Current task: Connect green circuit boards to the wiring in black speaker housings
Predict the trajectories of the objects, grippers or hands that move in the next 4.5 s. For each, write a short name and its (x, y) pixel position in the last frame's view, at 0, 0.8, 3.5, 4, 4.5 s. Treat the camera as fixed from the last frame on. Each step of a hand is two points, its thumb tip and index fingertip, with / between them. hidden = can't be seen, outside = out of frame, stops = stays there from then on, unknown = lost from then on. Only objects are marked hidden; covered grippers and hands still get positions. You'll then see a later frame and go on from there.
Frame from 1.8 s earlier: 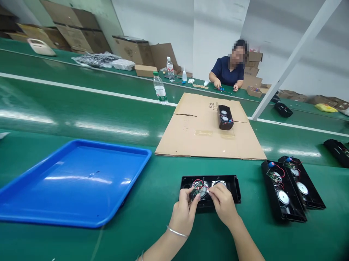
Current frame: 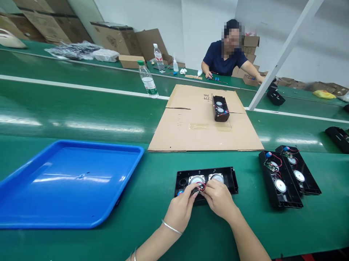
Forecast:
black speaker housing: (221, 108) (221, 108) (204, 132) (196, 152) (206, 179)
green circuit board: (197, 188) (195, 188) hidden (271, 174) (271, 174)
right hand: (202, 190)/(202, 196) (205, 188)/(200, 187) (202, 133)/(201, 131) (215, 163)/(207, 159) unknown

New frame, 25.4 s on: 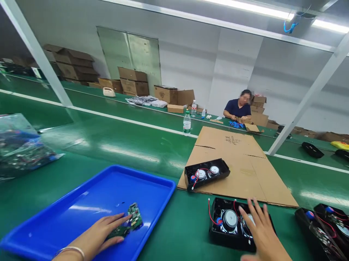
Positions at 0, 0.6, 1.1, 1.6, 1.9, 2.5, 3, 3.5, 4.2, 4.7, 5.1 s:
black speaker housing: (241, 225) (241, 225) (241, 225) (241, 225) (241, 225) (241, 225) (241, 225) (241, 225) (241, 225) (246, 255) (249, 255)
green circuit board: (118, 232) (132, 224) (200, 237) (193, 237) (197, 235) (199, 245) (205, 258) outside (204, 257) outside (236, 246)
left hand: (120, 231)/(131, 222) (135, 220)/(143, 214) (202, 235)/(202, 224) (200, 238)/(205, 231) (203, 241)/(203, 215) (205, 249)/(207, 236) outside/(217, 244) outside/(217, 250) outside/(211, 244) outside (237, 249)/(233, 228)
right hand: (243, 257)/(238, 214) outside/(221, 226) (222, 234)/(222, 223) (210, 248)/(206, 250) (220, 241)/(215, 241) (217, 242)/(212, 250) (214, 251)/outside (217, 259)/outside (213, 251)/outside outside (248, 254)/(244, 260)

